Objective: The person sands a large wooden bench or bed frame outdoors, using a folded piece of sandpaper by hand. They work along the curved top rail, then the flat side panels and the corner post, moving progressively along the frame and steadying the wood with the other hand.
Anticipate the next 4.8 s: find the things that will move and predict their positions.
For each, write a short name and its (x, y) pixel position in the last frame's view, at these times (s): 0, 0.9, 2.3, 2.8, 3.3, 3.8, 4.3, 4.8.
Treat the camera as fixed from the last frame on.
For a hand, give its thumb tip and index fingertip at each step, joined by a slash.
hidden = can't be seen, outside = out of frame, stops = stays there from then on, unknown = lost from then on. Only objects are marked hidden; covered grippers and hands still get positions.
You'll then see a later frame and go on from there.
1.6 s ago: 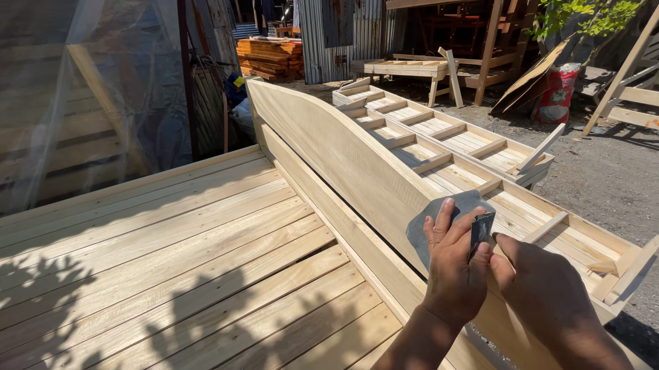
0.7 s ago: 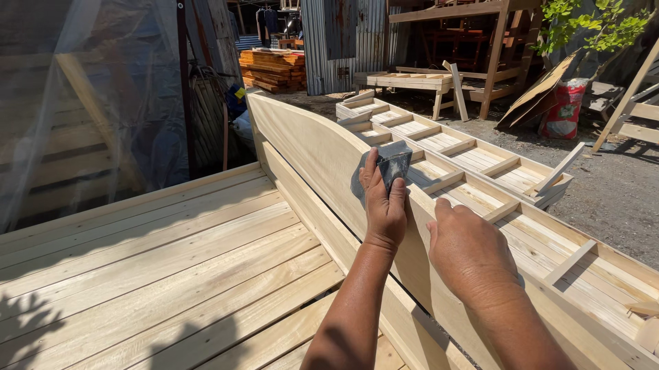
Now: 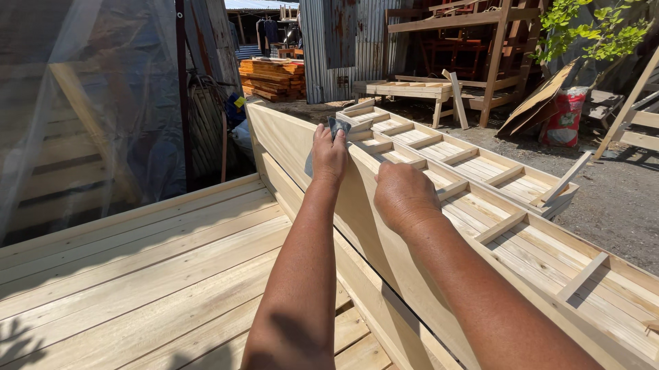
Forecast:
folded dark gray sandpaper: (327, 145) (517, 305) outside outside outside outside outside outside
left hand: (345, 115)/(350, 118) (583, 335)/(578, 321) outside outside outside outside outside outside
right hand: (379, 180)/(386, 186) outside outside outside outside outside outside outside

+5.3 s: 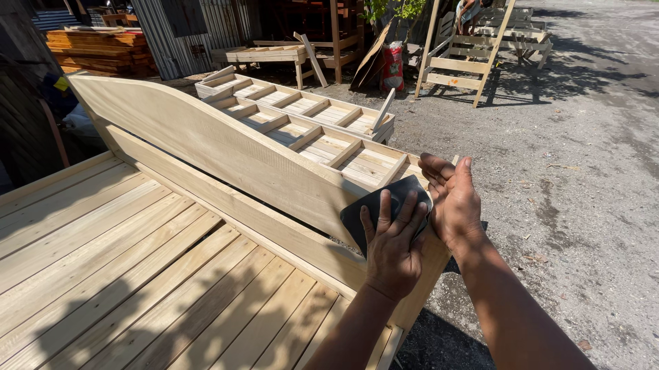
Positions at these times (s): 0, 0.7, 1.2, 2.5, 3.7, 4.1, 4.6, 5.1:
folded dark gray sandpaper: (385, 213) (380, 212) (383, 213) (312, 179) (375, 209) (346, 192) (335, 198) (369, 212)
left hand: (420, 243)/(425, 212) (405, 244)/(410, 215) (409, 243)/(417, 219) (334, 185)/(318, 160) (402, 232)/(408, 208) (369, 213)/(370, 182) (375, 203)/(377, 188) (412, 220)/(411, 207)
right hand: (472, 160)/(426, 161) (463, 160)/(416, 161) (456, 161)/(415, 164) (448, 161)/(407, 165) (457, 160)/(413, 164) (447, 160)/(408, 166) (458, 163)/(431, 154) (466, 162)/(430, 160)

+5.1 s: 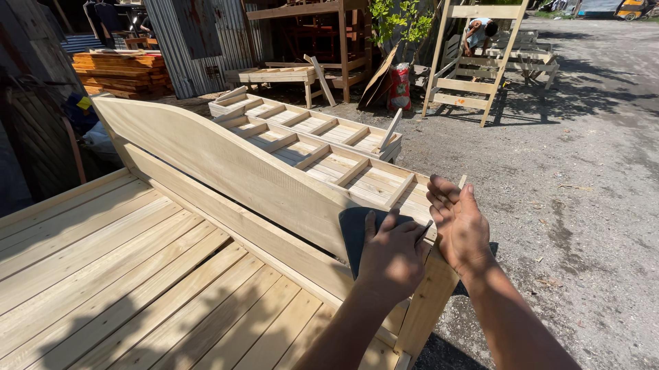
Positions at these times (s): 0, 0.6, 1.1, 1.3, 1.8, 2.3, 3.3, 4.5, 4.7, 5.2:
folded dark gray sandpaper: (376, 234) (386, 236) (375, 223) (305, 187) (302, 188) (278, 175) (257, 175) (317, 215) (291, 214) (272, 209)
left hand: (419, 243)/(418, 229) (428, 256)/(430, 240) (408, 249)/(414, 226) (330, 190)/(323, 167) (323, 193)/(313, 173) (291, 176)/(275, 158) (282, 160)/(281, 155) (334, 216)/(313, 200) (306, 212)/(287, 200) (282, 208)/(266, 197)
right hand: (472, 186)/(437, 183) (477, 187)/(443, 183) (476, 187)/(440, 185) (463, 185)/(431, 185) (402, 207)/(389, 207) (385, 229)/(372, 219) (350, 212)/(350, 202) stops

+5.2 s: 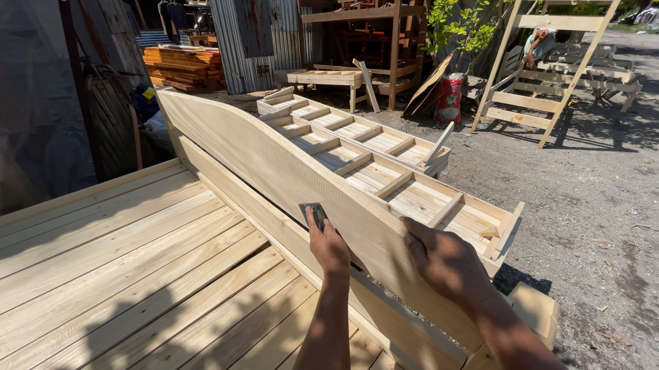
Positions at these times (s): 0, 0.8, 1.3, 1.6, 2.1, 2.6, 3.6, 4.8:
folded dark gray sandpaper: (315, 219) (343, 244) (384, 262) (301, 205) (322, 232) (314, 222) (357, 248) (309, 205)
left hand: (326, 220)/(310, 206) (357, 251)/(349, 227) (401, 271)/(393, 243) (316, 196)/(294, 188) (334, 232)/(314, 215) (327, 230)/(313, 211) (375, 254)/(358, 230) (324, 206)/(303, 190)

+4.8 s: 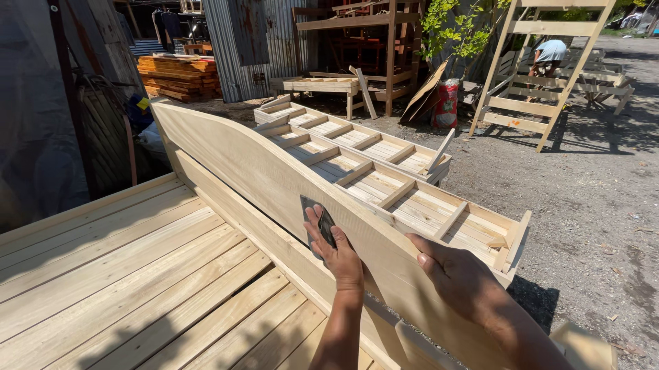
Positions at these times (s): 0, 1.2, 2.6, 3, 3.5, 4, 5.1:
folded dark gray sandpaper: (317, 224) (353, 208) (308, 231) (381, 280) (441, 319) (368, 263) (366, 307)
left hand: (334, 225)/(309, 208) (387, 226)/(374, 195) (322, 236)/(300, 225) (402, 288)/(370, 269) (489, 321)/(467, 293) (394, 272)/(368, 246) (382, 302)/(351, 286)
right hand: (418, 257)/(409, 234) (396, 230)/(400, 239) (399, 225)/(385, 218) (405, 221)/(388, 221) (415, 206)/(392, 220) (488, 233)/(446, 251) (484, 242)/(449, 259)

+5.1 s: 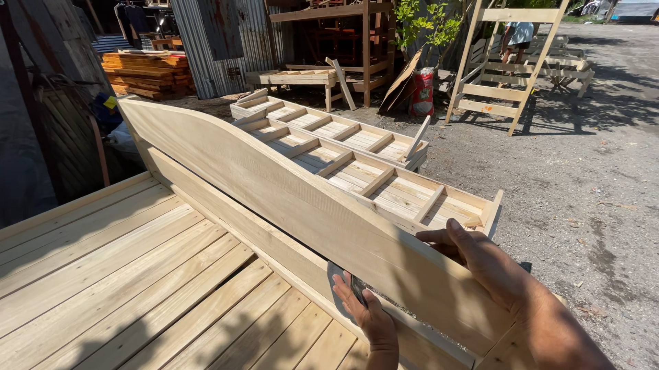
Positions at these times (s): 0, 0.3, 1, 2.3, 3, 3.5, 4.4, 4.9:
folded dark gray sandpaper: (348, 290) (356, 298) (325, 278) (298, 270) (358, 298) (385, 328) (416, 348) (411, 331)
left hand: (363, 283)/(332, 271) (372, 288)/(345, 273) (339, 274)/(312, 260) (309, 270)/(294, 259) (377, 295)/(356, 274) (402, 324)/(374, 308) (455, 364)/(444, 321) (447, 343)/(450, 321)
right hand: (453, 218)/(423, 237) (417, 243)/(424, 261) (389, 233)/(395, 243) (400, 241)/(409, 251) (398, 231)/(411, 248) (464, 281)/(461, 261) (483, 271)/(481, 269) (487, 271)/(480, 264)

